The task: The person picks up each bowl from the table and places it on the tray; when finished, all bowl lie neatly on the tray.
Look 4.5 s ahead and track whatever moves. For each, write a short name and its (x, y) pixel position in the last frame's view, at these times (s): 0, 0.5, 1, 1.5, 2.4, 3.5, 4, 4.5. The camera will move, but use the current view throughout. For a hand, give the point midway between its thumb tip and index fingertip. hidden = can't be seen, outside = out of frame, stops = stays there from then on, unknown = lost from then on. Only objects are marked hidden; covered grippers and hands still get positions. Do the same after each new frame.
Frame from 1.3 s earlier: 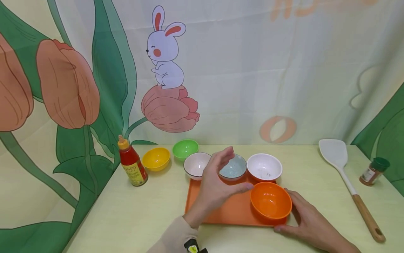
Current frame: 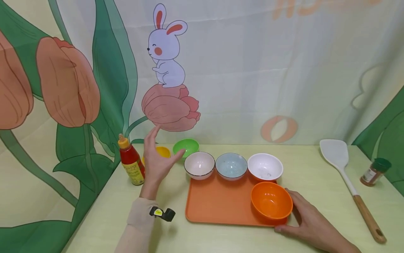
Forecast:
green plastic bowl: (186, 148) (186, 148) (186, 148) (186, 148) (185, 148) (181, 140) (177, 141) (180, 147)
left hand: (174, 136) (164, 141) (168, 146) (177, 143) (185, 145) (184, 139) (180, 139) (182, 145)

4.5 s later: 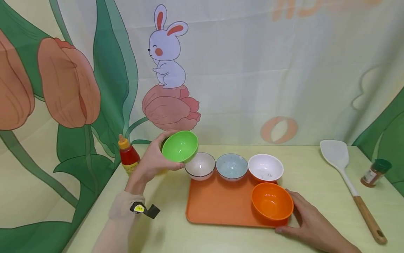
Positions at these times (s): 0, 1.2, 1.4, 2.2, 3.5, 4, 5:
green plastic bowl: (181, 148) (218, 182) (223, 189) (230, 197) stops
left hand: (183, 146) (217, 177) (222, 184) (228, 190) (221, 173) (185, 149) (172, 157)

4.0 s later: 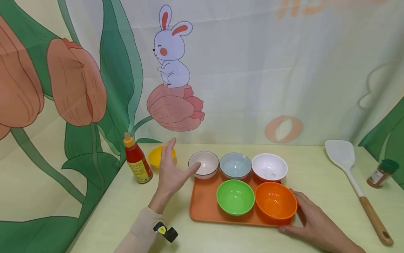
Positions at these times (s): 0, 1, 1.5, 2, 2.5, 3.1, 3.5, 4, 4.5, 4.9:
yellow plastic bowl: (162, 157) (162, 157) (162, 156) (161, 153) (168, 148) (173, 152) (173, 152) (174, 152) (177, 144) (184, 136)
left hand: (189, 148) (176, 156) (174, 162) (170, 157) (175, 157) (178, 158) (173, 150) (174, 151) (176, 143) (183, 136)

